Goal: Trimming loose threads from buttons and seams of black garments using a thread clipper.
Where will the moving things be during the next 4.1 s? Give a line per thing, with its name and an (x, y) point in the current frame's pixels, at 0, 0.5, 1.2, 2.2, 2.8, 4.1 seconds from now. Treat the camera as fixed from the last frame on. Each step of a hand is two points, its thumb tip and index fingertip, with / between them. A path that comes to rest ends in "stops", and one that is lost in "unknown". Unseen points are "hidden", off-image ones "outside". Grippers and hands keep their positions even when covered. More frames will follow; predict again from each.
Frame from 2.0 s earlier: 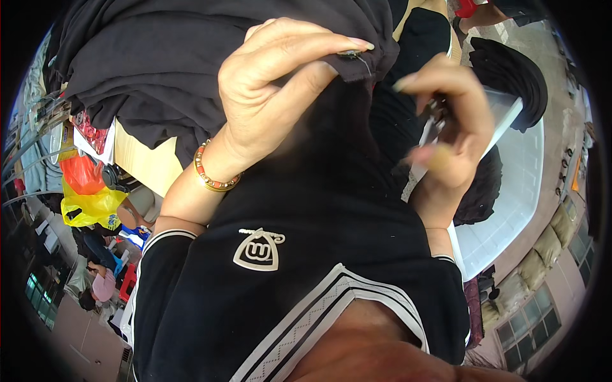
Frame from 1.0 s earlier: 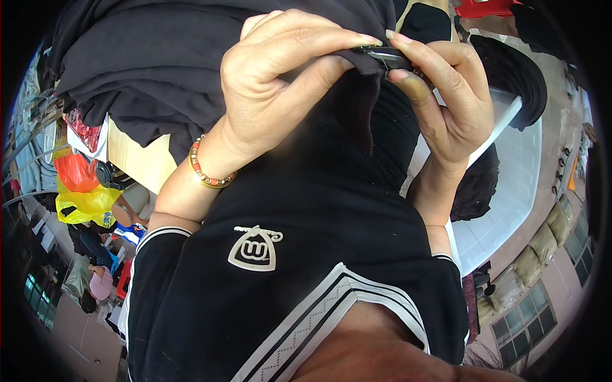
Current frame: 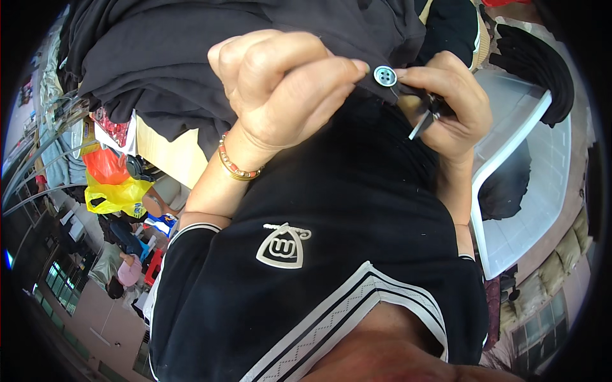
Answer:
black metal thread clipper: (427, 113) (420, 148) (396, 47) (363, 43) (406, 69) (410, 21)
black buttoned garment: (220, 43) (194, 58) (194, 65) hidden (269, 68) (264, 23)
left hand: (339, 75)/(357, 72) (293, 47)/(295, 36) (289, 57)/(278, 40) unknown
right hand: (396, 91)/(398, 69) (399, 116)/(391, 90) (375, 69)/(362, 19) (363, 68)/(344, 24) (370, 100)/(385, 60) (401, 34)/(403, 1)

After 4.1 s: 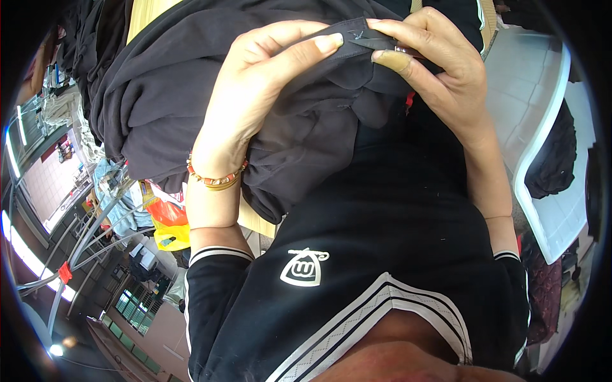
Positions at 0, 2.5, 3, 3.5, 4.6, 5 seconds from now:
black metal thread clipper: (387, 43) (427, 26) (370, 117) (485, 38) (403, 13) (454, 6)
black buttoned garment: (258, 91) (99, 100) hidden hidden hidden hidden
black buttoned garment: hidden (235, 117) (243, 135) (213, 85) (218, 30) (240, 50)
right hand: (384, 60)/(370, 24) (417, 35)/(410, 5) (348, 143)/(346, 137) (490, 69)/(415, 54) (370, 20)/(368, 7) (409, 31)/(405, 27)

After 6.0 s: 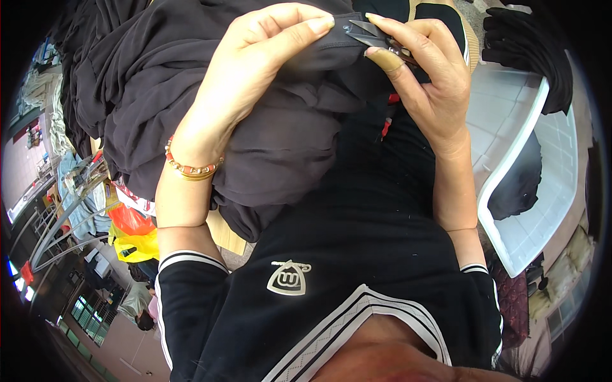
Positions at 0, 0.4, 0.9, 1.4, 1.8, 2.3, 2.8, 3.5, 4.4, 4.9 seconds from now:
black metal thread clipper: (378, 38) (371, 42) (389, 48) (392, 29) (337, 28) (339, 27) (349, 27) (340, 171) (332, 147) (324, 98)
black buttoned garment: (201, 76) (196, 84) (199, 91) (237, 100) (223, 109) (241, 104) (234, 113) (218, 132) (208, 141) (201, 131)
left hand: (310, 26)/(324, 21) (314, 27)/(328, 25) (319, 37)/(342, 33) (277, 20)/(296, 19) (251, 42)/(282, 40) (289, 19)/(311, 21) (290, 41)/(305, 35) (236, 112)/(230, 112) (244, 99)/(234, 89) (258, 103)/(257, 92)
right hand: (371, 56)/(370, 18) (367, 55)/(364, 23) (363, 59)/(368, 36) (360, 35)/(368, 5) (332, 48)/(324, 12) (337, 44)/(329, 12) (342, 44)/(334, 11) (345, 146)/(344, 139) (309, 150)/(312, 128) (279, 120)/(293, 108)

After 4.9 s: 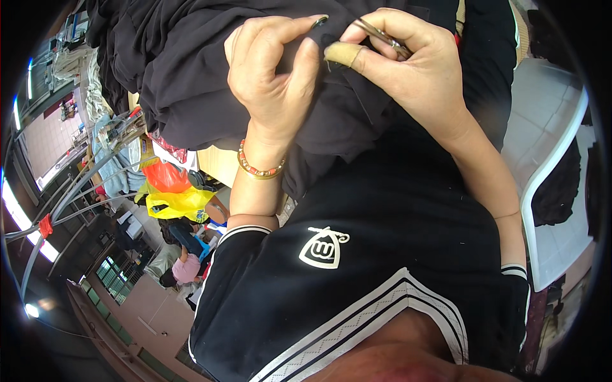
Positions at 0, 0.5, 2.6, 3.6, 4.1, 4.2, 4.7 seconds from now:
black metal thread clipper: (384, 38) (511, 78) hidden hidden hidden hidden hidden
black buttoned garment: hidden hidden (312, 15) outside (300, 5) (294, 4) (248, 33)
left hand: (314, 38)/(314, 24) (300, 24)/(296, 11) unknown
right hand: (337, 56)/(351, 45) (548, 99)/(521, 82) outside unknown

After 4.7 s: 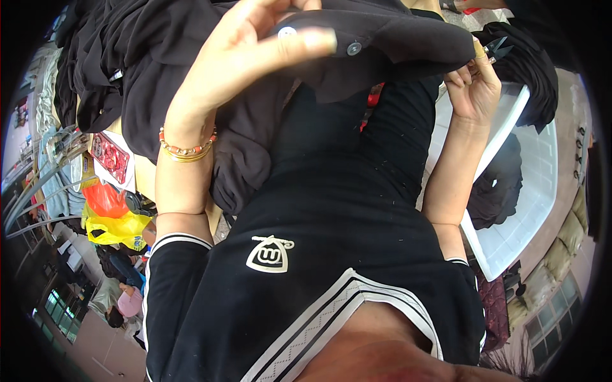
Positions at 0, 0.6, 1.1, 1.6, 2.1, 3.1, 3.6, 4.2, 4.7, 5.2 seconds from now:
black metal thread clipper: (490, 53) (472, 49) (391, 51) (411, 69) (402, 70) (384, 66) (402, 59) (401, 60) (432, 43) (416, 45)
black buttoned garment: (196, 57) (203, 54) (206, 42) (204, 47) (204, 53) (205, 57) (306, 13) (207, 50) (212, 58) (207, 52)
left hand: (334, 41)/outside (322, 49)/(338, 30) (324, 52)/(337, 31) (336, 61)/(339, 26) (334, 63)/(347, 41) (329, 61)/(343, 40) (323, 74)/(347, 44) (328, 55)/(335, 38) (342, 64)/(371, 34) (327, 30)/(338, 30)
right hand: (480, 49)/(469, 35) (459, 51)/(451, 38) (353, 76)/(345, 45) (371, 67)/(371, 46) (388, 89)/(387, 43) (385, 84)/(382, 52) (375, 52)/(375, 39) (372, 65)/(370, 59) (407, 49)/(403, 44) (383, 50)/(393, 20)

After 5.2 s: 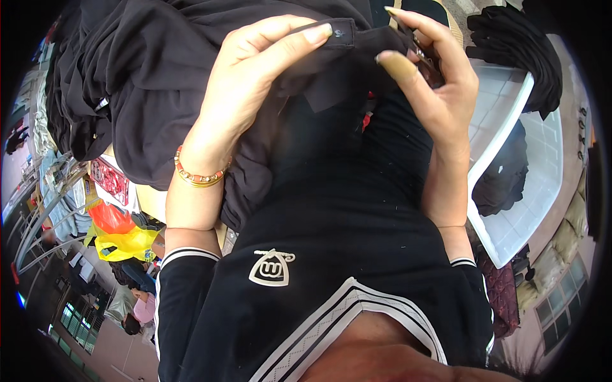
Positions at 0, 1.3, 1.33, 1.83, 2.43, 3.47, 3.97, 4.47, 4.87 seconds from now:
black metal thread clipper: (421, 46) (443, 37) (443, 36) (362, 37) (358, 40) (396, 60) (415, 122) (380, 91) (293, 158)
black buttoned garment: (186, 76) (190, 87) (193, 87) (195, 90) hidden (172, 94) (217, 30) (73, 75) (73, 75)
left hand: (318, 36)/(331, 34) (305, 39)/(317, 29) (306, 40)/(318, 31) (301, 32)/(316, 26) unknown
right hand: (383, 53)/(393, 18) (405, 34)/(412, 32) (405, 33)/(412, 30) (355, 54)/(356, 20) (357, 57)/(355, 23) (379, 66)/(374, 39) (397, 81)/(414, 59) (363, 77)/(363, 54) (291, 184)/(281, 140)

